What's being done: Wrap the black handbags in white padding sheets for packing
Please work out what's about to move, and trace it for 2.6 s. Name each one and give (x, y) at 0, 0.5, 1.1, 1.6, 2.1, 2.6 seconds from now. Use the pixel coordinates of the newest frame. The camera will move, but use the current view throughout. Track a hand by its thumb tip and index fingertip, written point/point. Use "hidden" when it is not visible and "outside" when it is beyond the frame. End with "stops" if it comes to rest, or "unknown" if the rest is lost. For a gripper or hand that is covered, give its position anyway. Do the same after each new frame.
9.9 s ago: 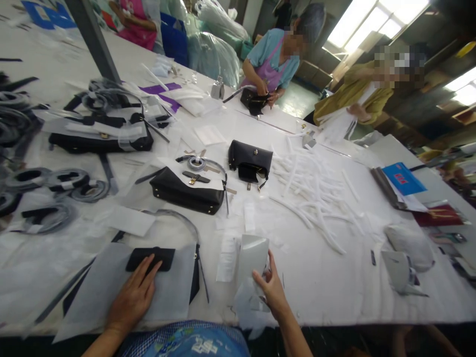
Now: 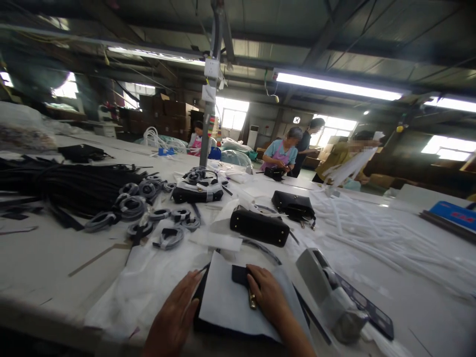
black handbag with white padding sheet: (242, 300) (241, 300) (241, 299) (244, 298) (246, 296) (248, 291)
left hand: (196, 302)/(202, 278) (177, 288)/(193, 278) (167, 273)/(175, 262) (184, 251)/(188, 249) (218, 245)/(223, 237) (241, 323)/(255, 290)
right hand: (250, 276)/(246, 265) (249, 276)/(245, 266) (250, 274)/(246, 266) (251, 275)/(246, 265) (252, 276)/(248, 264) (259, 275)/(255, 262)

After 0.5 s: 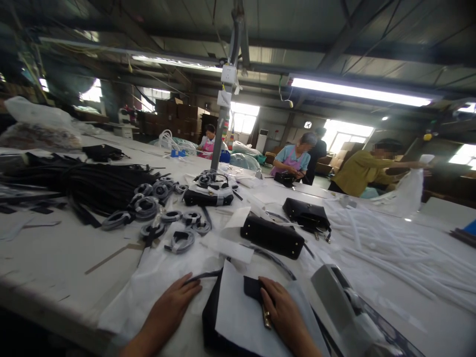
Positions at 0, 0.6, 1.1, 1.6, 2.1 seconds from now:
black handbag with white padding sheet: (253, 315) (253, 313) (257, 313) (259, 312) (263, 307)
left hand: (187, 295)/(203, 285) (178, 277)/(185, 266) (197, 257)/(200, 255) (229, 252)/(233, 243) (255, 343)/(270, 307)
right hand: (262, 290)/(258, 278) (263, 287)/(258, 277) (265, 289)/(259, 277) (265, 289)/(261, 276) (274, 290)/(269, 275)

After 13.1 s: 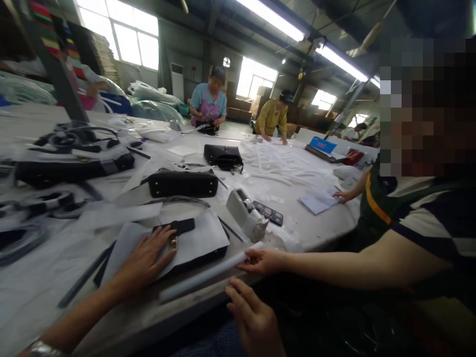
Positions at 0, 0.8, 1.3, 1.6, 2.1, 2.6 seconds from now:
left hand: (174, 249)/(176, 232) (154, 279)/(177, 238) (156, 276)/(176, 241) (157, 277)/(175, 240) (158, 279)/(177, 240) (170, 280)/(178, 241)
right hand: (236, 306)/(226, 291) (183, 337)/(171, 329) (181, 335)/(176, 327) (183, 337)/(176, 328) (195, 325)/(179, 320) (185, 293)/(175, 287)

